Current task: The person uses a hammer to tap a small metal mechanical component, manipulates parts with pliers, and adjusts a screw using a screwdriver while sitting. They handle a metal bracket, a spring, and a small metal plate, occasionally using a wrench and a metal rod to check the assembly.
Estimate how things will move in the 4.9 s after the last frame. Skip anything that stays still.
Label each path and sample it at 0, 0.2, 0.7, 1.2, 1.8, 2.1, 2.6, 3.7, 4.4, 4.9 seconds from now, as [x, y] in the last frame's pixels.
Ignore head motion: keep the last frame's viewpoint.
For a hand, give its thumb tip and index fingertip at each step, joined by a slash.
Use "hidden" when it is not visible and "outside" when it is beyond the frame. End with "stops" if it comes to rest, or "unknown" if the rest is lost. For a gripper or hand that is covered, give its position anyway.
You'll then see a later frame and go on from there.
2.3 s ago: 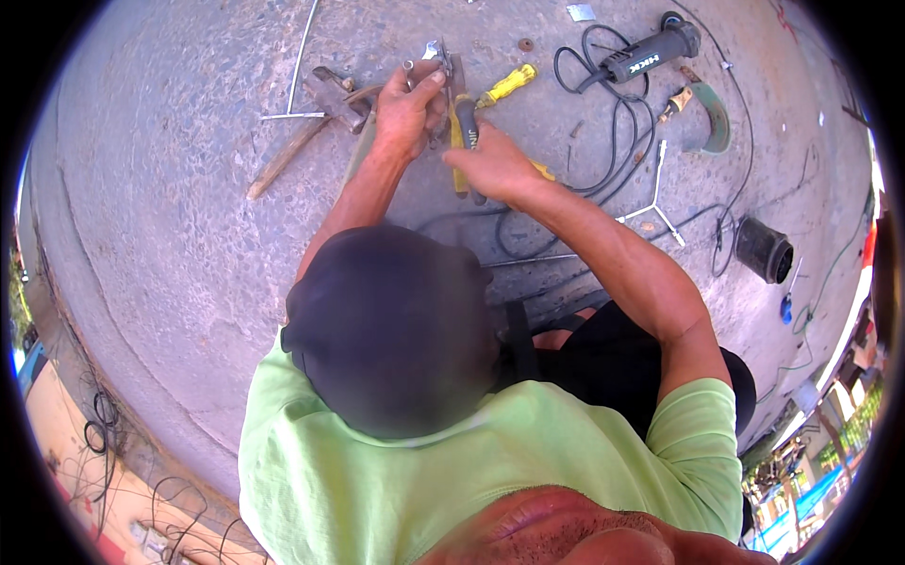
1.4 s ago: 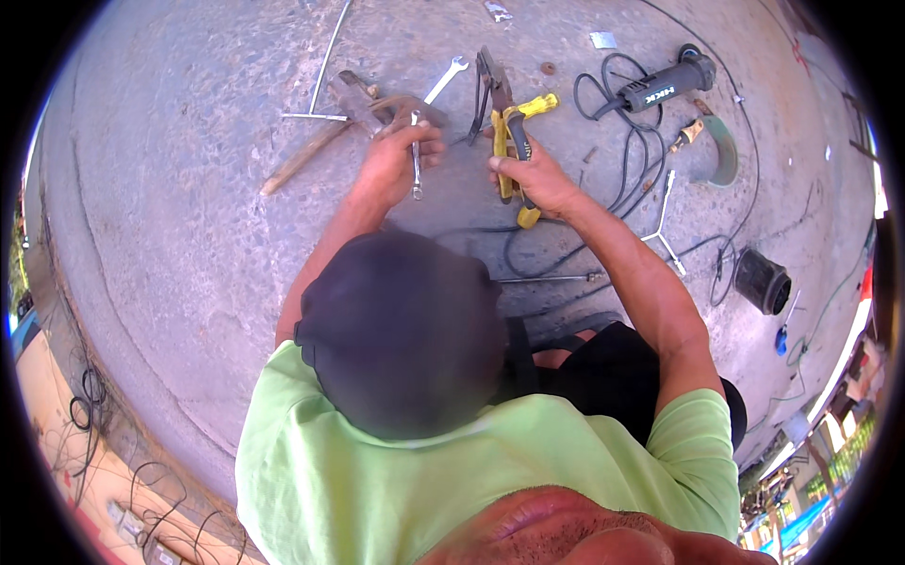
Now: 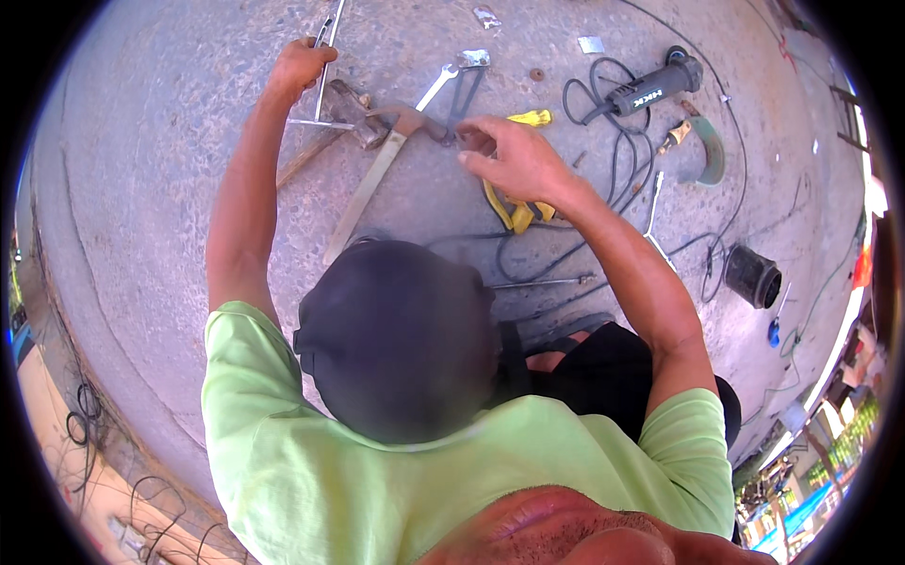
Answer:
long T-handle socket wrench: [328, 56] [380, 61] [461, 65] [520, 50] [554, 43] [568, 66] [574, 80] [541, 66] [556, 90] [535, 119]
small silver combination wrench: [321, 35] [358, 29] [436, 46] [456, 61] [476, 77] [507, 87] [539, 104] [522, 94] hidden hidden
dark metal bracket assembly: [467, 85] [467, 85] [467, 85] [467, 85] [467, 85] [522, 75] [580, 109] [549, 105] [378, 60] [378, 65]
left hand: [334, 52]/[326, 56] [384, 45]/[377, 48] [470, 58]/[465, 59] [472, 92]/[448, 74] [479, 102]/[459, 75] [492, 112]/[486, 80] [514, 125]/[527, 94] [514, 114]/[517, 76] [400, 62]/[380, 43] [408, 67]/[387, 44]
right hand: [467, 162]/[467, 131] [452, 149]/[453, 83] [496, 169]/[487, 108] [537, 89]/[520, 70] [552, 81]/[539, 72] [557, 68]/[542, 63] [573, 60]/[535, 81] [550, 68]/[520, 86] [649, 163]/[629, 147] [630, 202]/[620, 164]

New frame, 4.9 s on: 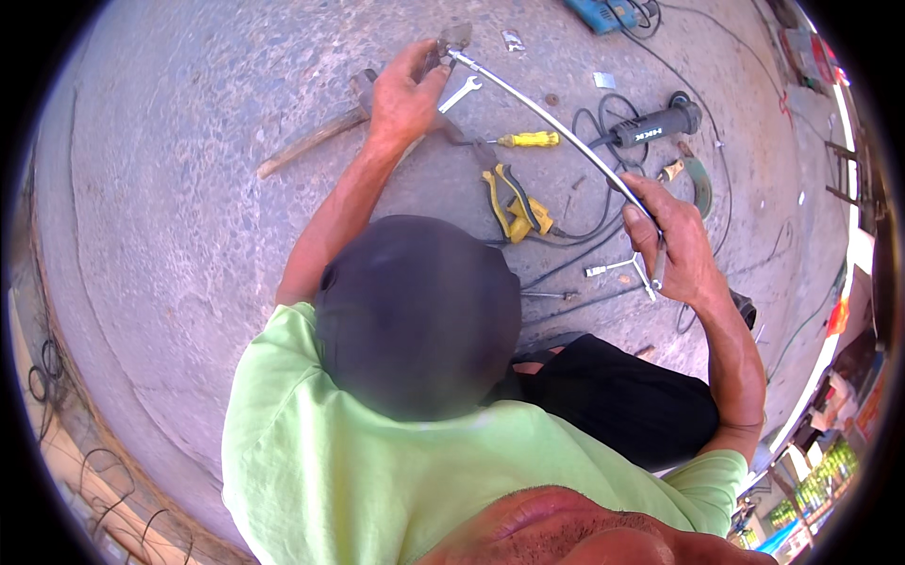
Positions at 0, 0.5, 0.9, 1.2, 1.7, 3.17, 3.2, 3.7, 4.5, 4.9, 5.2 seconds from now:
long T-handle socket wrench: [563, 129] [558, 126] [575, 116] [564, 124] [556, 102] [557, 106] [555, 107] [563, 100] [570, 106] [558, 102] [566, 105]
dark metal bracket assembly: [443, 54] [442, 57] [443, 47] [449, 65] [431, 58] [424, 54] [424, 53] [427, 56] [440, 55] [425, 55] [432, 51]
left hand: [447, 69]/[430, 45] [444, 74]/[429, 49] [445, 68]/[432, 40] [444, 81]/[439, 52] [432, 73]/[421, 49] [426, 71]/[414, 46] [427, 69]/[414, 45] [430, 73]/[420, 47] [441, 73]/[432, 47] [428, 71]/[415, 48] [436, 70]/[421, 45]
right hand: [630, 213]/[624, 181] [631, 207]/[626, 173] [664, 164]/[633, 191] [652, 160]/[637, 209] [656, 181]/[645, 152] [661, 158]/[646, 187] [658, 161]/[643, 189] [664, 172]/[657, 145] [666, 157]/[655, 155] [658, 187]/[648, 161] [678, 153]/[659, 183]

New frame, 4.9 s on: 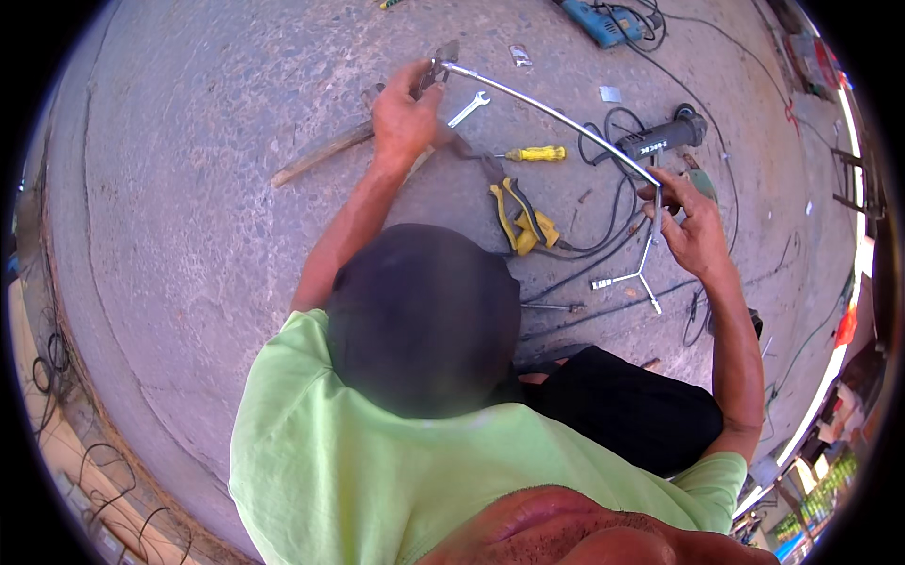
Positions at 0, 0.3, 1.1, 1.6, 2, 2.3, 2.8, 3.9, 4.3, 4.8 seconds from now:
long T-handle socket wrench: [563, 117] [571, 120] [570, 121] [575, 123] [569, 119] [577, 122] [585, 139] [562, 140] [558, 150] [570, 141]
dark metal bracket assembly: [434, 71] [441, 67] [438, 72] [444, 75] [437, 77] [452, 81] [453, 73] [439, 77] [443, 80] [441, 71]
left hand: [437, 87]/[425, 64] [445, 86]/[430, 61] [441, 89]/[429, 66] [449, 92]/[436, 68] [440, 92]/[430, 71] [454, 98]/[444, 74] [456, 90]/[443, 66] [441, 93]/[429, 71] [446, 96]/[435, 74] [444, 92]/[433, 65]
right hand: [661, 200]/[651, 175] [681, 166]/[663, 196] [676, 177]/[655, 195] [670, 175]/[662, 173] [661, 204]/[666, 162] [654, 182]/[669, 173] [673, 179]/[643, 198] [632, 225]/[617, 217] [629, 230]/[618, 212] [651, 201]/[628, 214]

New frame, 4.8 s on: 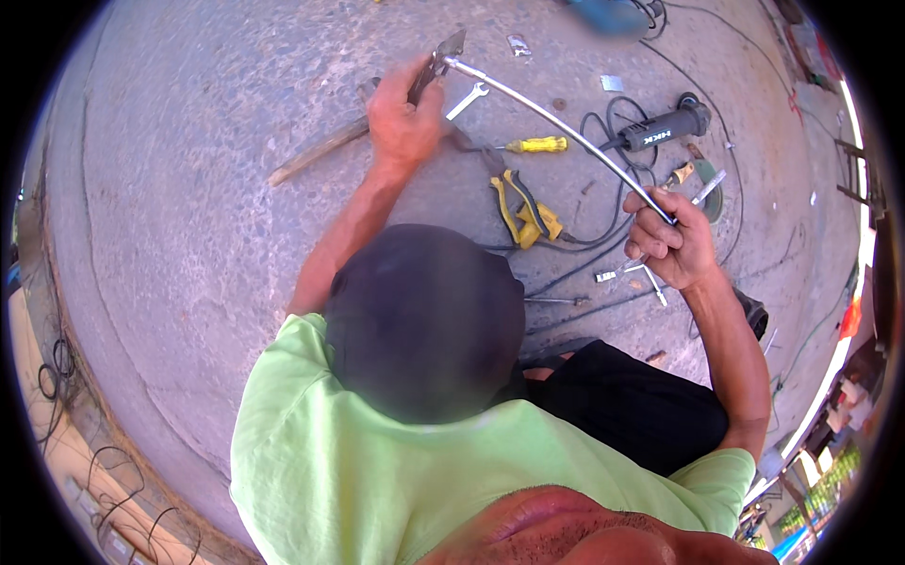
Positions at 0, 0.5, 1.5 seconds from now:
right hand: [656, 193]/[633, 207] [672, 196]/[645, 201] [654, 205]/[652, 185]

